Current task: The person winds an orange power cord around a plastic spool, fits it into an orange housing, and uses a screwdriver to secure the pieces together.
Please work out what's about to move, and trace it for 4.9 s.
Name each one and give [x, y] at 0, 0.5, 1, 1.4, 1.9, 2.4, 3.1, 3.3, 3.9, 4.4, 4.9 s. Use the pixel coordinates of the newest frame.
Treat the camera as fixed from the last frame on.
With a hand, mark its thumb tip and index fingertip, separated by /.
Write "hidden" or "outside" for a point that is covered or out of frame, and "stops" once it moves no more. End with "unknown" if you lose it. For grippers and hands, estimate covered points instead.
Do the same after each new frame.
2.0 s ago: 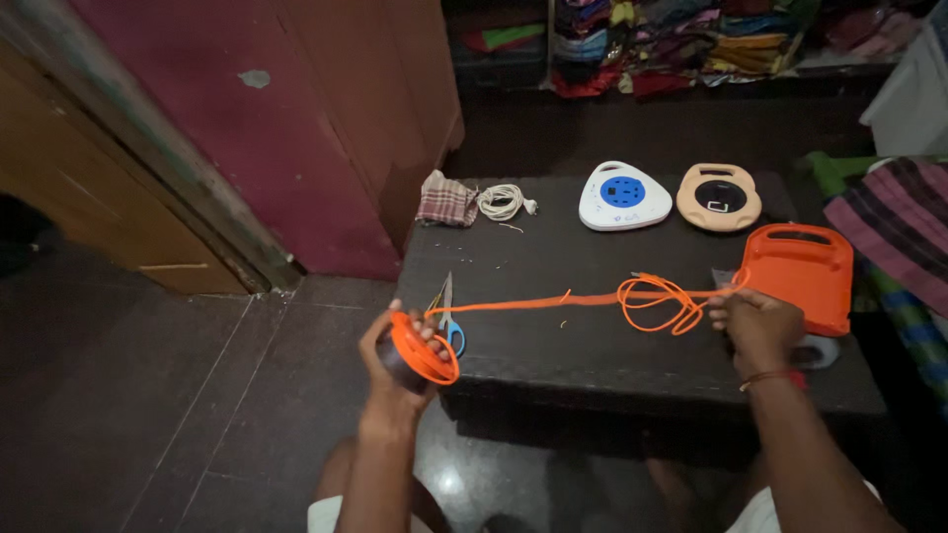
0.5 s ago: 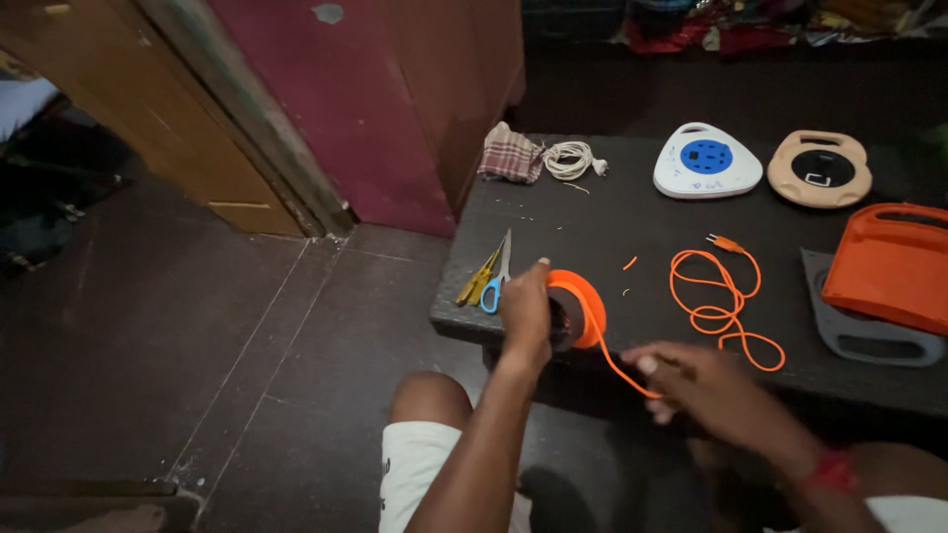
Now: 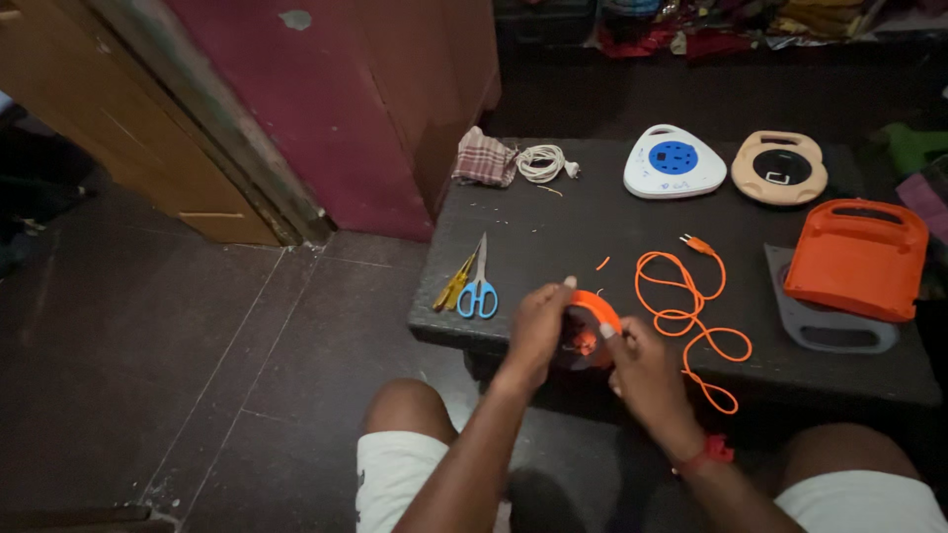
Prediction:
orange and black plastic spool: [584, 330] [611, 329] [589, 336] [580, 330] [585, 329] [576, 319] [586, 331] [564, 324] [581, 330] [593, 316] [581, 306]
orange power cord with plug: [687, 314] [689, 312] [692, 307] [690, 306] [690, 304] [679, 311] [677, 307] [659, 322] [646, 321] [653, 321] [652, 329]
left hand: [570, 283]/[578, 307] [586, 303]/[600, 299] [573, 277]/[573, 321] [560, 273]/[556, 306] [556, 272]/[563, 314] [535, 294]/[570, 296] [554, 278]/[556, 312] [513, 283]/[540, 312] [566, 288]/[562, 320] [600, 292]/[596, 277] [543, 281]/[566, 281]
right hand: [607, 328]/[604, 339] [646, 318]/[630, 335] [618, 327]/[614, 306] [608, 338]/[606, 321] [613, 346]/[608, 322] [578, 354]/[588, 299] [595, 354]/[608, 318] [585, 364]/[587, 325] [593, 355]/[582, 318] [616, 328]/[613, 300] [597, 346]/[609, 304]

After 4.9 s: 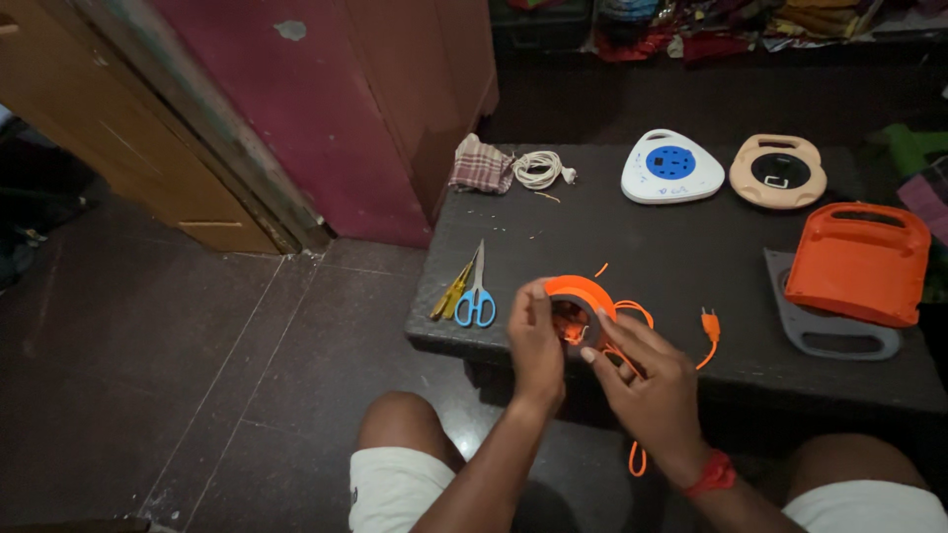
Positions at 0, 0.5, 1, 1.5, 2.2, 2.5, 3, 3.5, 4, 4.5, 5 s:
orange and black plastic spool: [575, 312] [587, 334] [568, 305] [568, 312] [531, 287] [523, 274] [490, 276] [487, 280] [590, 356] [593, 362] [585, 343]
orange power cord with plug: [646, 335] [661, 340] [645, 336] [631, 357] [626, 328] [632, 320] [685, 301] [658, 270] [629, 273] [652, 275] [651, 282]
left hand: [536, 287]/[559, 287] [612, 334]/[581, 298] [572, 294]/[558, 285] [575, 299]/[559, 299] [489, 278]/[543, 275] [483, 273]/[538, 264] [447, 273]/[499, 261] [439, 268]/[496, 270] [601, 339]/[594, 327] [605, 371]/[594, 330] [608, 341]/[587, 314]
right hand: [590, 352]/[602, 310] [610, 350]/[596, 316] [599, 352]/[602, 307] [581, 364]/[594, 295] [626, 323]/[621, 318] [651, 309]/[640, 317] [698, 308]/[693, 305] [680, 300]/[686, 251] [652, 305]/[636, 279] [611, 323]/[609, 312] [617, 327]/[615, 308]

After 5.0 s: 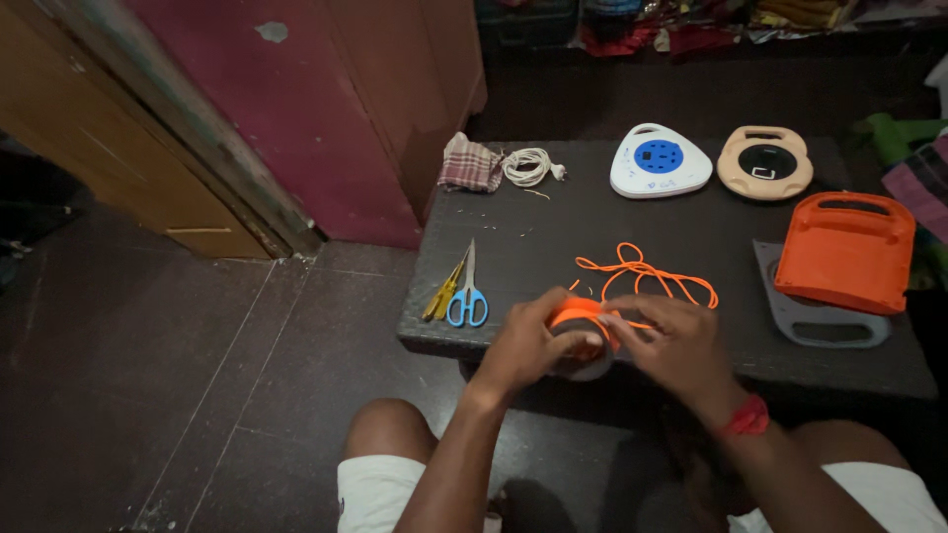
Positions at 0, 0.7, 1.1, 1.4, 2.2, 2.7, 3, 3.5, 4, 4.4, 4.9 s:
orange and black plastic spool: [579, 338] [578, 330] [573, 331] [585, 317] [590, 320] [558, 314] [555, 311] [587, 326] [553, 298] [416, 262] [363, 280]
orange power cord with plug: [643, 275] [666, 305] [673, 324] [691, 336] [709, 347] [674, 347] [575, 422] [652, 416] [640, 370] [687, 358] [774, 243]
left hand: [602, 335]/[581, 309] [551, 295]/[583, 312] [539, 303]/[581, 318] [555, 311]/[574, 299] [558, 287]/[575, 296] [506, 284]/[546, 291] [492, 290]/[542, 288] [601, 322]/[588, 280] [537, 276]/[545, 264] [380, 250]/[398, 236] [329, 292]/[345, 273]
right hand: [610, 321]/[608, 302] [604, 330]/[599, 296] [595, 339]/[593, 300] [617, 324]/[610, 303] [608, 330]/[599, 294] [575, 338]/[577, 308] [570, 352]/[579, 309] [616, 324]/[599, 299] [632, 321]/[620, 308] [677, 315]/[694, 341] [834, 239]/[853, 242]

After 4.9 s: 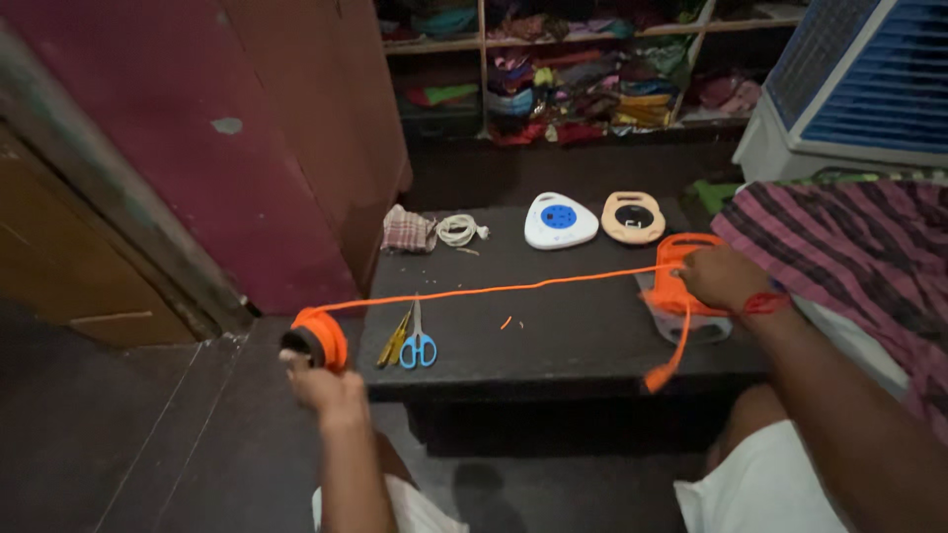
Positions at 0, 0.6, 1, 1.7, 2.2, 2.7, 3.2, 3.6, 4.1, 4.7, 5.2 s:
orange and black plastic spool: [314, 343] [426, 324] [534, 372] [528, 383] [535, 375] [527, 366] [519, 368] [537, 370] [527, 368] stops
orange power cord with plug: [637, 275] [596, 273] [571, 289] [574, 313] [571, 310] [571, 306] [573, 320] stops
left hand: [282, 357]/[295, 340] [396, 309]/[410, 304] [526, 364]/[539, 348] [504, 371]/[509, 350] [514, 363]/[513, 353] [528, 359]/[513, 347] [484, 368]/[494, 355] [525, 369]/[526, 352] [512, 362]/[519, 344] [512, 359]/[518, 347] [520, 373]/[523, 360]
right hand: [677, 271]/[690, 272] [601, 253]/[593, 248] [568, 333]/[554, 310] [553, 397]/[545, 374] [549, 384]/[549, 356] [559, 387]/[555, 361] [532, 398]/[543, 354] [559, 371]/[543, 342] [551, 374]/[539, 345] [540, 380]/[537, 334] [539, 380]/[538, 324]

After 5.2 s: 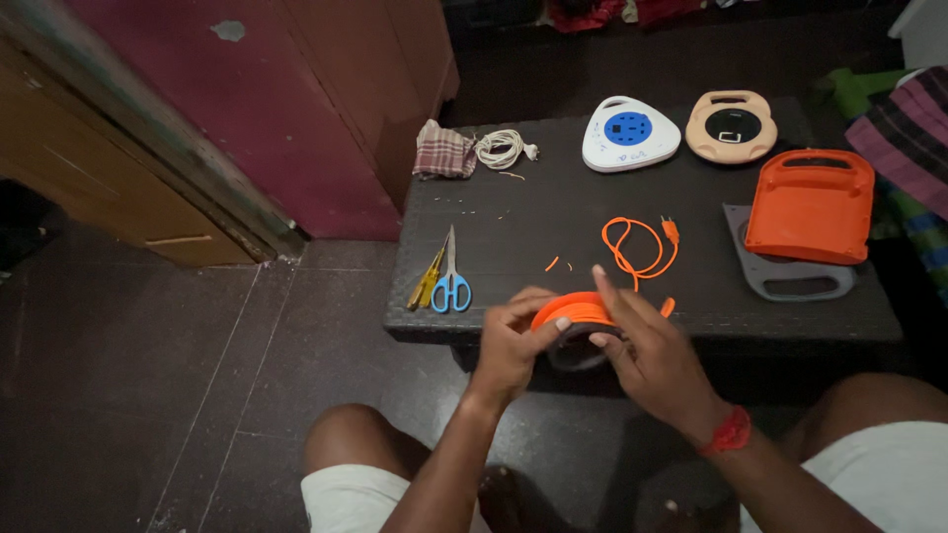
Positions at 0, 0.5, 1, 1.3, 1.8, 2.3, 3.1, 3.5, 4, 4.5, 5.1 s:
orange and black plastic spool: [576, 329] [570, 342] [577, 333] [562, 331] [530, 319] [524, 317] [551, 307] [574, 329] [557, 318] [545, 320] [530, 318]
orange power cord with plug: [638, 255] [635, 254] [635, 257] [636, 254] [632, 285] [633, 295] [635, 294] [632, 281] [625, 295] [626, 307] [624, 306]
left hand: [568, 325]/[572, 308] [573, 333]/[576, 318] [553, 303]/[573, 301] [552, 301]/[557, 304] [483, 289]/[521, 299] [476, 306]/[523, 310] [501, 309]/[534, 294] [557, 295]/[574, 288] [519, 284]/[543, 304] [503, 286]/[541, 304] [482, 295]/[509, 301]
right hand: [590, 337]/[593, 269] [581, 351]/[583, 278] [591, 327]/[593, 272] [572, 334]/[579, 282] [579, 349]/[566, 316] [561, 369]/[540, 321] [557, 327]/[566, 285] [583, 315]/[568, 293] [564, 335]/[561, 306] [545, 347]/[543, 298] [553, 342]/[543, 315]

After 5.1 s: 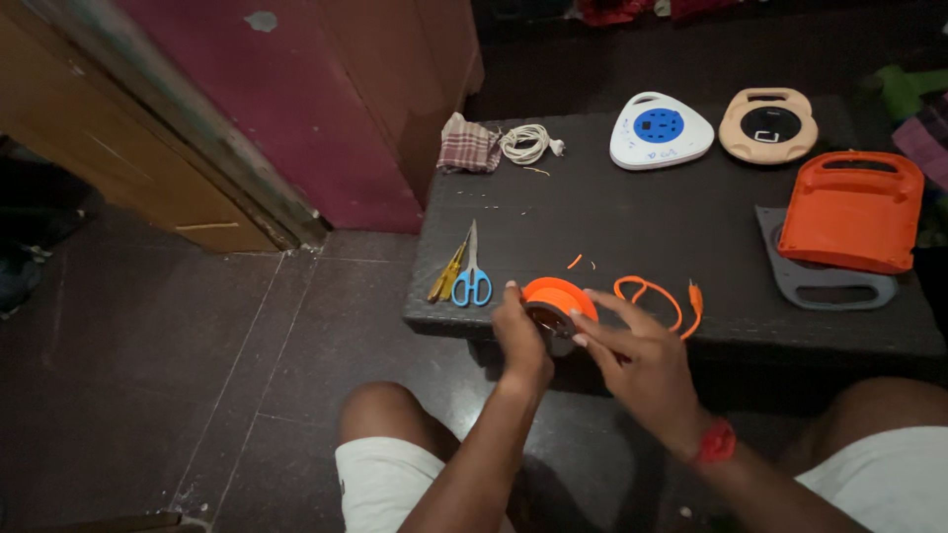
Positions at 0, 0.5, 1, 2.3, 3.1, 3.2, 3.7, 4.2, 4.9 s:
orange and black plastic spool: [557, 312] [562, 317] [590, 305] [565, 306] [590, 320] [577, 319] [557, 321] [585, 313] [551, 313]
orange power cord with plug: [656, 305] [660, 341] [633, 373] [621, 454] [638, 411] [630, 418] [620, 453] [653, 418] [569, 407]
left hand: [509, 287]/[536, 294] [515, 309]/[568, 300] [580, 286]/[579, 262] [517, 303]/[552, 293] [553, 282]/[561, 311] [538, 277]/[557, 307] [517, 302]/[556, 292] [560, 282]/[570, 295] [496, 290]/[544, 288]
right hand: [581, 338]/[572, 310] [565, 346]/[569, 305] [604, 307]/[593, 283] [568, 351]/[575, 304] [594, 342]/[578, 314] [584, 344]/[575, 315] [562, 352]/[560, 321] [586, 325]/[576, 299] [574, 357]/[564, 321]

